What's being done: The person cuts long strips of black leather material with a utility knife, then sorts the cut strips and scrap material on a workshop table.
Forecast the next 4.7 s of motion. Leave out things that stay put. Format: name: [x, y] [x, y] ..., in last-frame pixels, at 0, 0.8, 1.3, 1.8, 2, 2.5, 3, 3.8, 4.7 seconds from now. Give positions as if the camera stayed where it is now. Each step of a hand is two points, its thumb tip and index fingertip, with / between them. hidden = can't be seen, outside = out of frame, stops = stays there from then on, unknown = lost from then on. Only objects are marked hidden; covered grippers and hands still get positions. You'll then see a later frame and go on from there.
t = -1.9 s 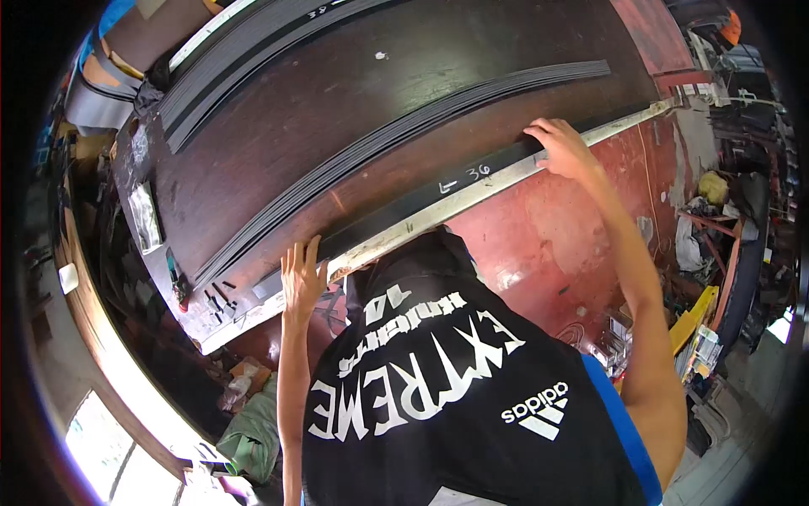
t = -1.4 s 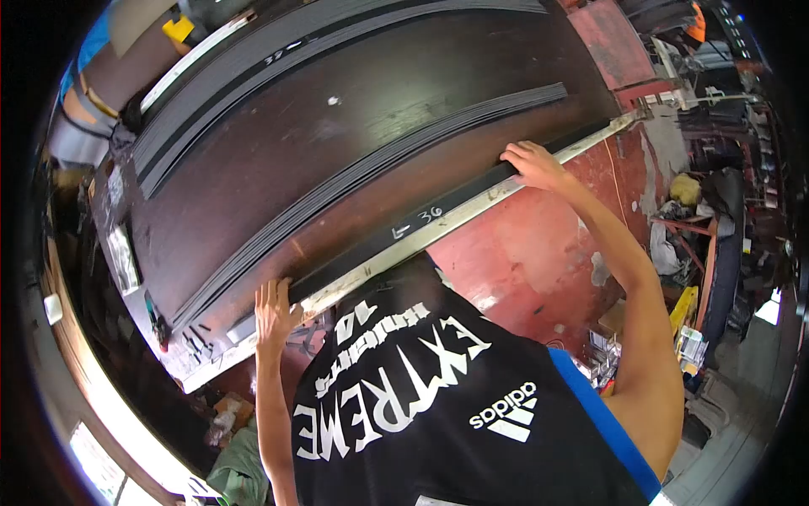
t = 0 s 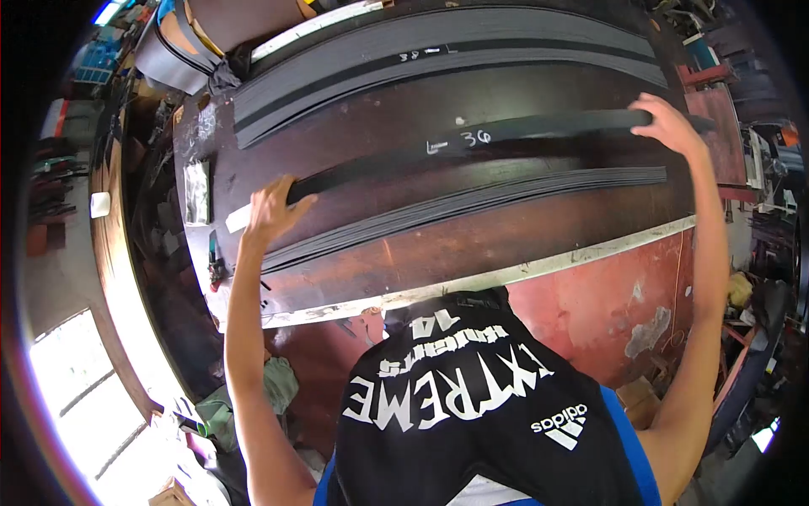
thin stack of black leather strips marked L-36: [449, 142] [429, 129] [435, 137] stops
thick bundle of black leather strips: [445, 206] [445, 206] [445, 206] [477, 199] [476, 198] [496, 192] [462, 198] [456, 272] [469, 264]
left hand: [313, 199]/[295, 185] [318, 173]/[306, 159] [294, 252]/[288, 249] [330, 265]/[323, 260] [326, 263]/[318, 259] [314, 261]/[299, 259] [303, 259]/[286, 243] [357, 304]/[351, 283] [340, 299]/[338, 283]
right hand: [636, 132]/[634, 109] [585, 116]/[579, 94] [642, 172]/[646, 162] [607, 194]/[617, 189] [607, 193]/[617, 188] [597, 192]/[605, 168] [604, 192]/[607, 169] [661, 247]/[653, 229] [626, 235]/[625, 218]

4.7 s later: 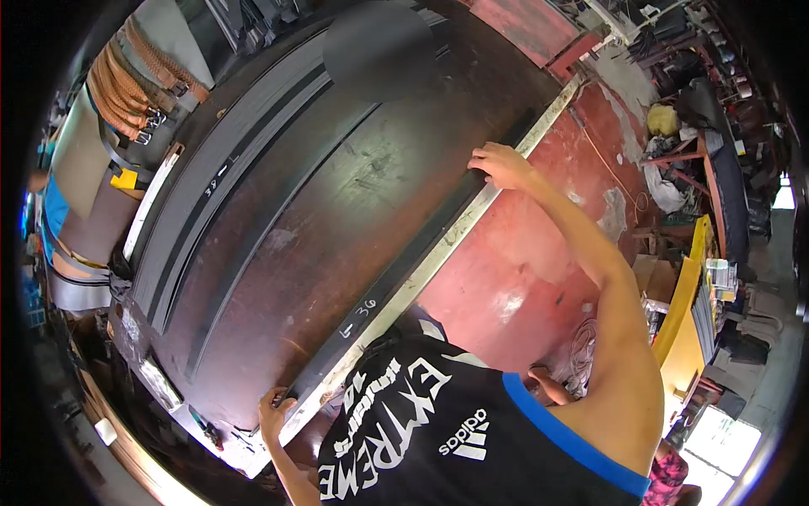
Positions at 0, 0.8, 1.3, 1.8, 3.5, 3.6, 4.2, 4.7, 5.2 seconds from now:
thick bundle of black leather strips: [360, 315] [366, 299] [363, 288] [373, 259] [505, 161] [512, 156] [519, 142] stops
left hand: [295, 403]/[286, 392] [305, 393]/[289, 379] [295, 392]/[281, 374] [297, 392]/[283, 375] [532, 124]/[526, 96] [536, 121]/[529, 95] [539, 117]/[534, 94] stops
right hand: [488, 179]/[473, 167] [493, 163]/[481, 148] [492, 164]/[477, 150] [492, 164]/[479, 151] [556, 221]/[556, 221] [574, 193]/[572, 192] [565, 228]/[563, 229] [569, 203]/[566, 204] [565, 217]/[562, 218]

